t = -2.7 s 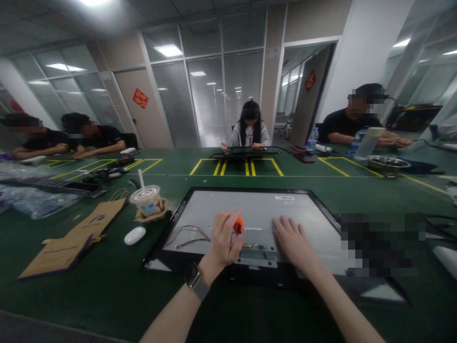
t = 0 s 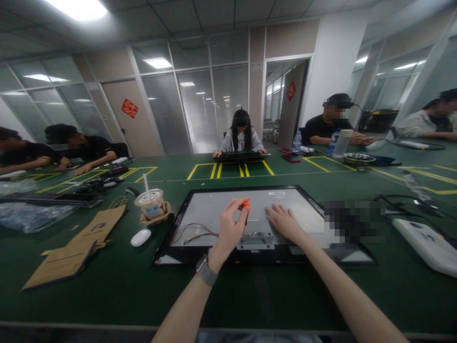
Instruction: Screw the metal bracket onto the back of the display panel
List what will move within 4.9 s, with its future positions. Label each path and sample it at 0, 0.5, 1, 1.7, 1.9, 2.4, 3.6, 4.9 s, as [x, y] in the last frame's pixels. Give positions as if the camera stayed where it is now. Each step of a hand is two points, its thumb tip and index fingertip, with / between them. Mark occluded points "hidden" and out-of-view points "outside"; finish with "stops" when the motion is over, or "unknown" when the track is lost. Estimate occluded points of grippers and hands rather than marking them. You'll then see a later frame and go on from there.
left hand: [247, 207]/[250, 201] [237, 204]/[241, 201] [241, 205]/[248, 200] [234, 202]/[241, 201] [236, 203]/[243, 197] [237, 203]/[245, 201] [243, 204]/[243, 204] [232, 198]/[237, 198]

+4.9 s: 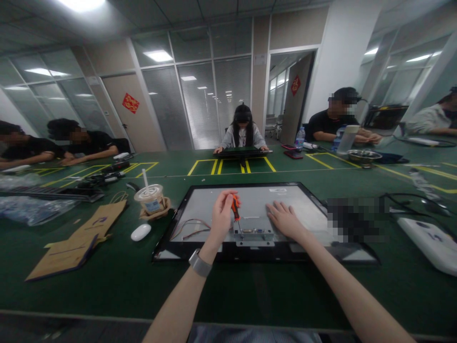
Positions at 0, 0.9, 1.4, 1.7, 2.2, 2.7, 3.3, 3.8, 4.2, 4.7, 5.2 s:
left hand: [231, 194]/[237, 194] [239, 198]/[245, 192] [235, 197]/[244, 193] [245, 203]/[244, 201] [244, 202]/[244, 202] [244, 201]/[246, 200] [240, 200]/[241, 201] [242, 200]/[244, 193] [232, 197]/[241, 196] [240, 200]/[241, 198] [239, 201]/[240, 202]

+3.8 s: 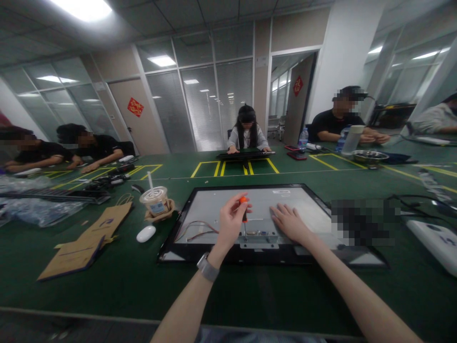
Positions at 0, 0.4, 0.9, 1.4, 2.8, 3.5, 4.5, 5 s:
left hand: [246, 202]/[248, 195] [236, 199]/[245, 198] [244, 202]/[245, 200] [243, 203]/[243, 204] [234, 196]/[239, 196] [240, 197]/[246, 198] [243, 202]/[247, 203] [244, 203]/[246, 203]

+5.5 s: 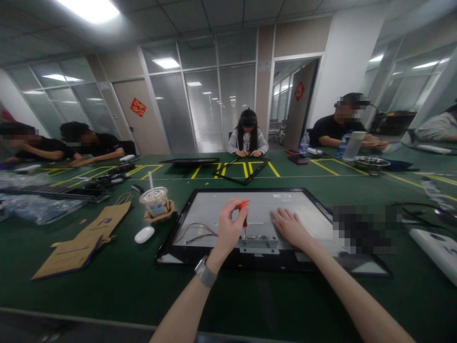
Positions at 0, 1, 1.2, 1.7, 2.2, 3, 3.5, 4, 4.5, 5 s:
left hand: [247, 206]/[250, 202] [241, 204]/[249, 200] [247, 206]/[248, 205] [236, 201]/[242, 201] [240, 202]/[248, 202] [243, 203]/[247, 206] [239, 200]/[245, 207] [243, 201]/[247, 208] [235, 198]/[242, 202] [236, 198]/[244, 199]

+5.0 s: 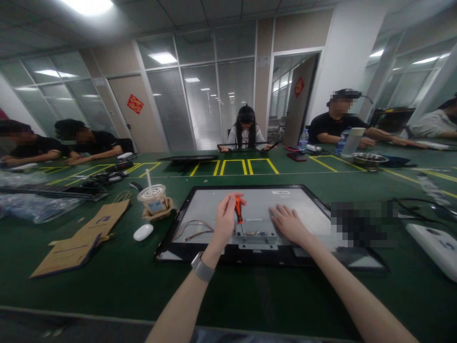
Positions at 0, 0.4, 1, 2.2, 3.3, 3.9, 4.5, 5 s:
left hand: [235, 195]/[242, 196] [241, 198]/[246, 201] [244, 199]/[246, 206] [245, 201]/[247, 202] [244, 201]/[250, 198] [250, 207]/[250, 200] [250, 207]/[252, 199] [251, 210]/[248, 199]

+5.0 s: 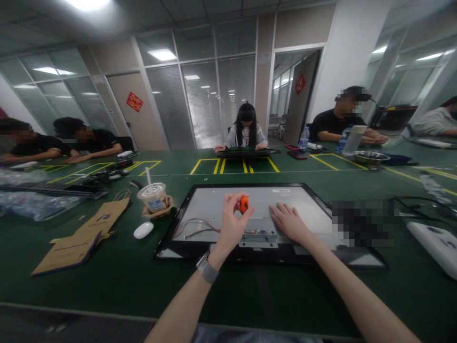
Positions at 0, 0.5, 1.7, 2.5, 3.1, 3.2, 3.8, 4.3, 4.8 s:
left hand: [251, 208]/[248, 197] [251, 207]/[250, 197] [251, 203]/[256, 202] [233, 198]/[236, 209] [247, 200]/[249, 202] [248, 200]/[247, 203] [239, 198]/[247, 199] [239, 199]/[248, 198] [248, 203]/[250, 199]

